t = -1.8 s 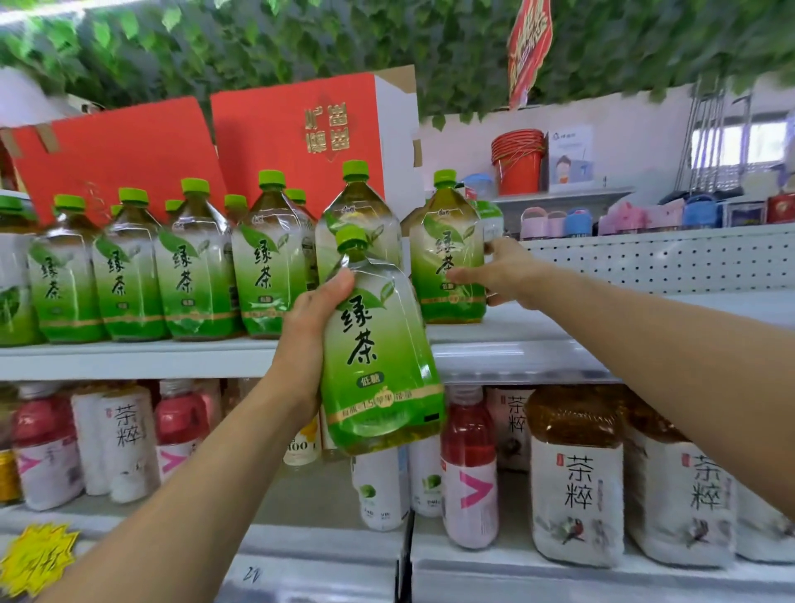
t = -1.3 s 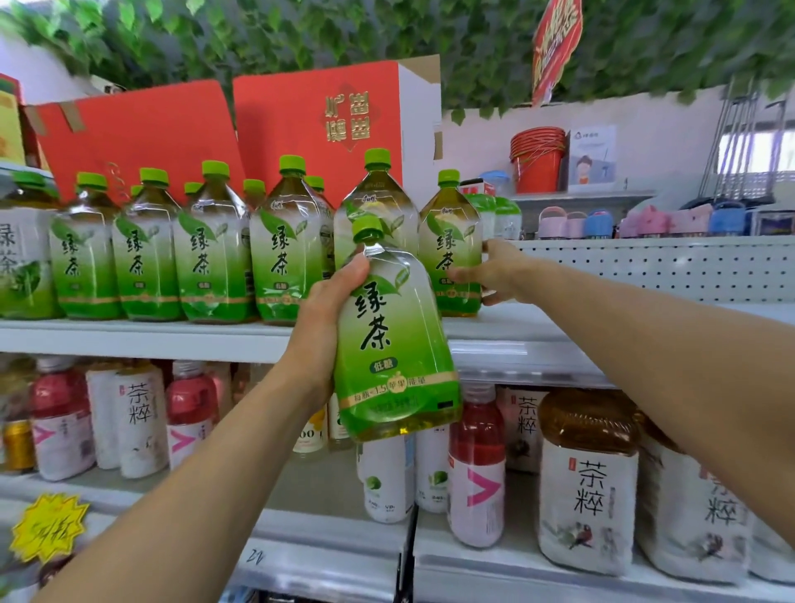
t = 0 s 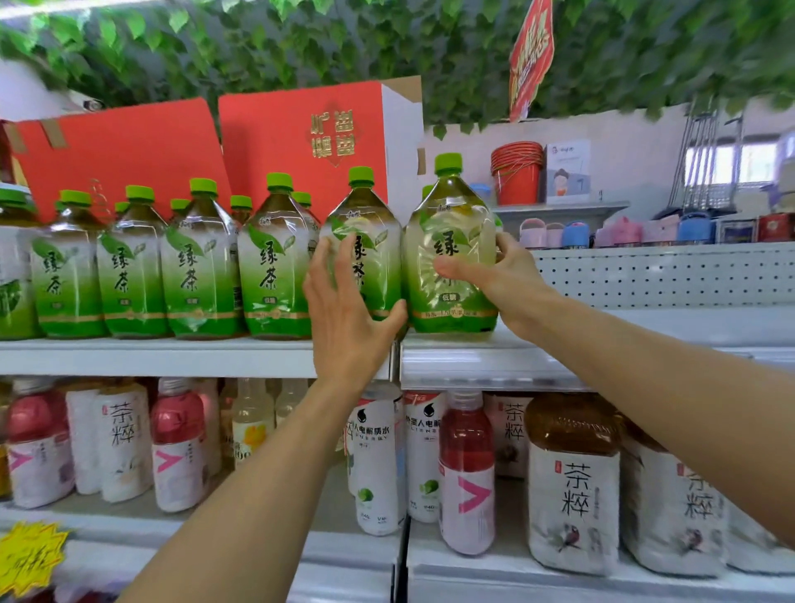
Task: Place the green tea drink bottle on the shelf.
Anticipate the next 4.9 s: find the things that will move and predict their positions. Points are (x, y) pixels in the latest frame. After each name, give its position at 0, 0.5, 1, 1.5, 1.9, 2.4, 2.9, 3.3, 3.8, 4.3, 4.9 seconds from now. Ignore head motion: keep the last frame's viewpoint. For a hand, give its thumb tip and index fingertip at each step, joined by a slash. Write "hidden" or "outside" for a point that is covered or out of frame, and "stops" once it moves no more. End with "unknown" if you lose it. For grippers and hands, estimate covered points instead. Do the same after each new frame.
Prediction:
left hand: (401, 300)/(350, 237) (398, 299)/(342, 245) (462, 448)/(418, 371) outside outside outside outside outside outside outside outside
right hand: (429, 266)/(461, 241) (423, 266)/(469, 237) (522, 454)/(532, 387) outside outside outside outside outside outside outside outside

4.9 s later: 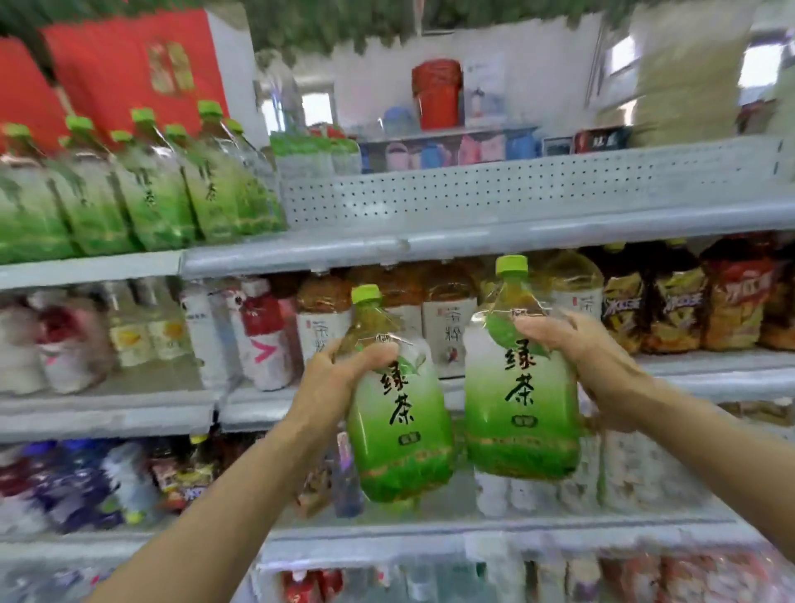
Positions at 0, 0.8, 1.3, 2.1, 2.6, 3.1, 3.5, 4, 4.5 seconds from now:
green tea bottle with green cap: (520, 377) (320, 146) (306, 165) (268, 155) (243, 150) (208, 143) (208, 143) (208, 143) hidden
green tea bottle with green cap: (394, 402) (240, 244) (243, 245) (242, 244) (243, 140) (275, 163) (277, 163) (267, 163) (267, 163)
left hand: (400, 360)/(384, 348) (232, 199)/(250, 210) (227, 202)/(250, 209) (228, 200)/(250, 210) (185, 76)/(185, 72) (249, 212)/(194, 149) (251, 212)/(196, 152) (251, 225)/(206, 167) (264, 392)/(245, 343)
right hand: (515, 326)/(502, 329) (300, 116)/(319, 120) (307, 196)/(318, 189) (269, 160)/(287, 163) (217, 161)/(257, 137) (244, 174)/(290, 157) (263, 221)/(299, 182) (278, 222)/(303, 174) (307, 400)/(322, 346)

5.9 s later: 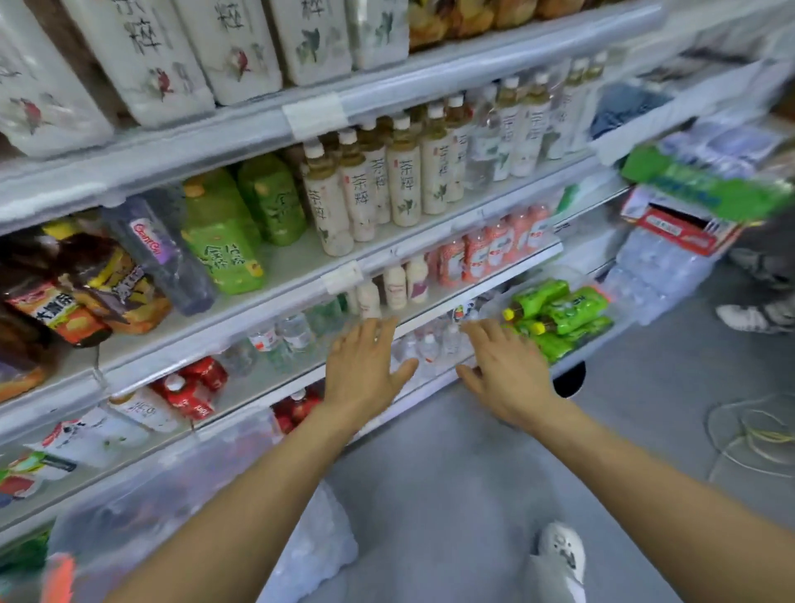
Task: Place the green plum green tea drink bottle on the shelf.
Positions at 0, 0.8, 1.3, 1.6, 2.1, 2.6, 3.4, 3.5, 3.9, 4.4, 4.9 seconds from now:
green plum tea bottle with yellow cap: (537, 300) (537, 300) (537, 300) (539, 301) (528, 308) (531, 310) (549, 315) (552, 318) (570, 328) (605, 289) (673, 204)
green plum tea bottle with yellow cap: (571, 311) (571, 311) (571, 311) (571, 311) (572, 312) (564, 318) (556, 322) (554, 324) (552, 329) (576, 295) (627, 226)
left hand: (413, 356)/(393, 316) (574, 301)/(548, 300) (547, 290)/(528, 299) (561, 302)/(551, 325) (576, 296)/(576, 322) (566, 305)/(562, 333) (553, 294)/(539, 335) (551, 297)/(535, 340) (553, 302)/(537, 337) (586, 269)/(560, 291) (675, 186)/(598, 212)
right hand: (458, 367)/(465, 330) (625, 303)/(611, 280) (593, 283)/(583, 272) (583, 285)/(569, 276) (557, 287)/(547, 281) (551, 286)/(550, 283) (558, 298)/(554, 301) (559, 302)/(558, 303) (572, 306)/(568, 321) (627, 273)/(599, 282) (725, 190)/(681, 187)

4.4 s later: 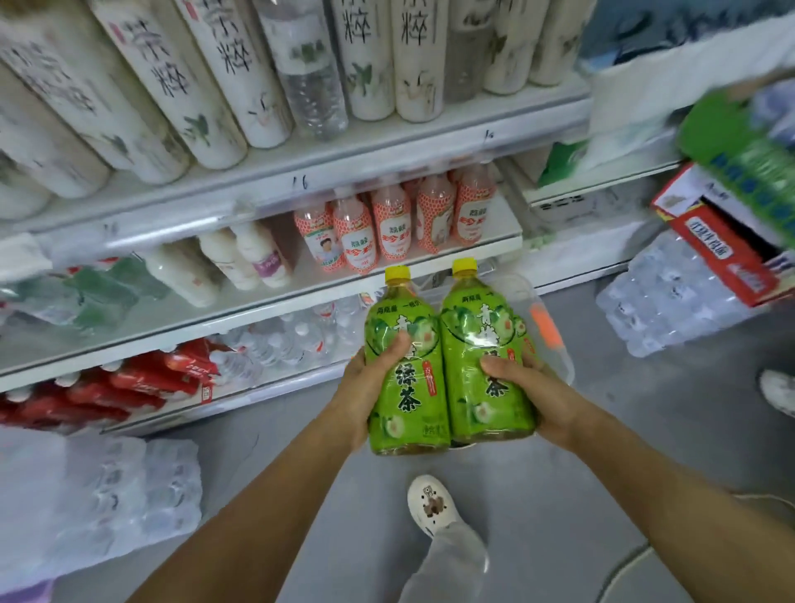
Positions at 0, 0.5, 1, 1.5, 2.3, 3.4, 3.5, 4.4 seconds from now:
green plum tea bottle with yellow cap: (483, 357) (393, 433) hidden hidden hidden hidden hidden hidden
green plum tea bottle with yellow cap: (405, 367) (8, 497) hidden hidden hidden hidden hidden hidden

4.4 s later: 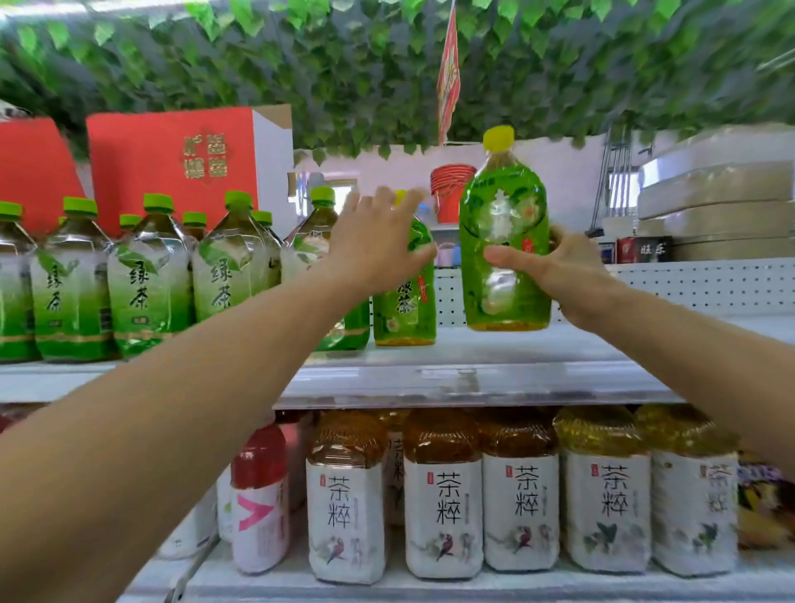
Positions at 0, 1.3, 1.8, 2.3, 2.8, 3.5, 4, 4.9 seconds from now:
green plum tea bottle with yellow cap: (504, 236) (469, 270) stops
left hand: (440, 241)/(424, 183) (423, 300)/(419, 211) (492, 395)/(459, 318) outside outside outside outside outside
right hand: (482, 250)/(505, 235) (453, 285)/(466, 271) (542, 382)/(558, 325) outside outside outside outside outside

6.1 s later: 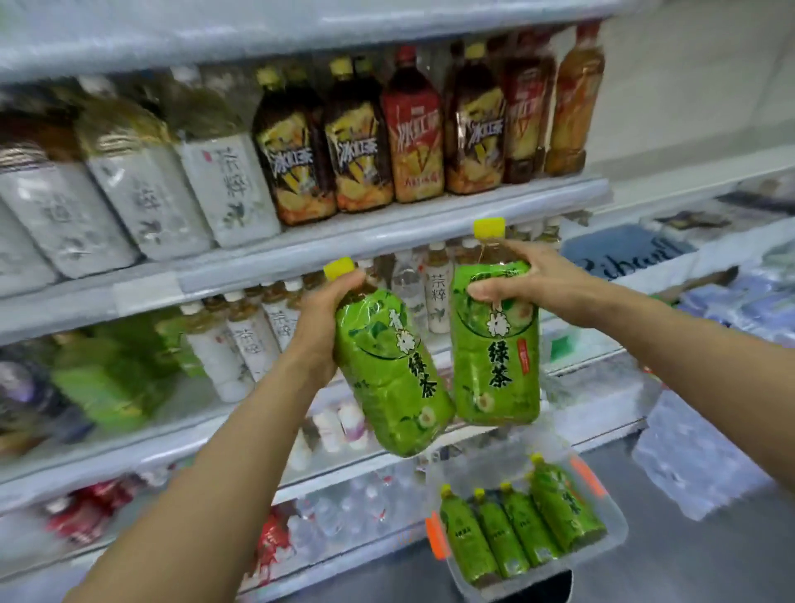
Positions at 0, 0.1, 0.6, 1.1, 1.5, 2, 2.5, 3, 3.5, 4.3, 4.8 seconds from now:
green plum tea bottle with yellow cap: (494, 329) (462, 299) (93, 96) outside outside outside outside outside stops
green plum tea bottle with yellow cap: (388, 363) (348, 346) outside outside outside outside outside outside outside outside outside
left hand: (369, 274)/(379, 287) (329, 248)/(343, 261) outside outside outside outside outside outside outside outside outside
right hand: (468, 287)/(465, 255) (440, 258)/(433, 238) outside outside outside outside outside outside outside outside outside

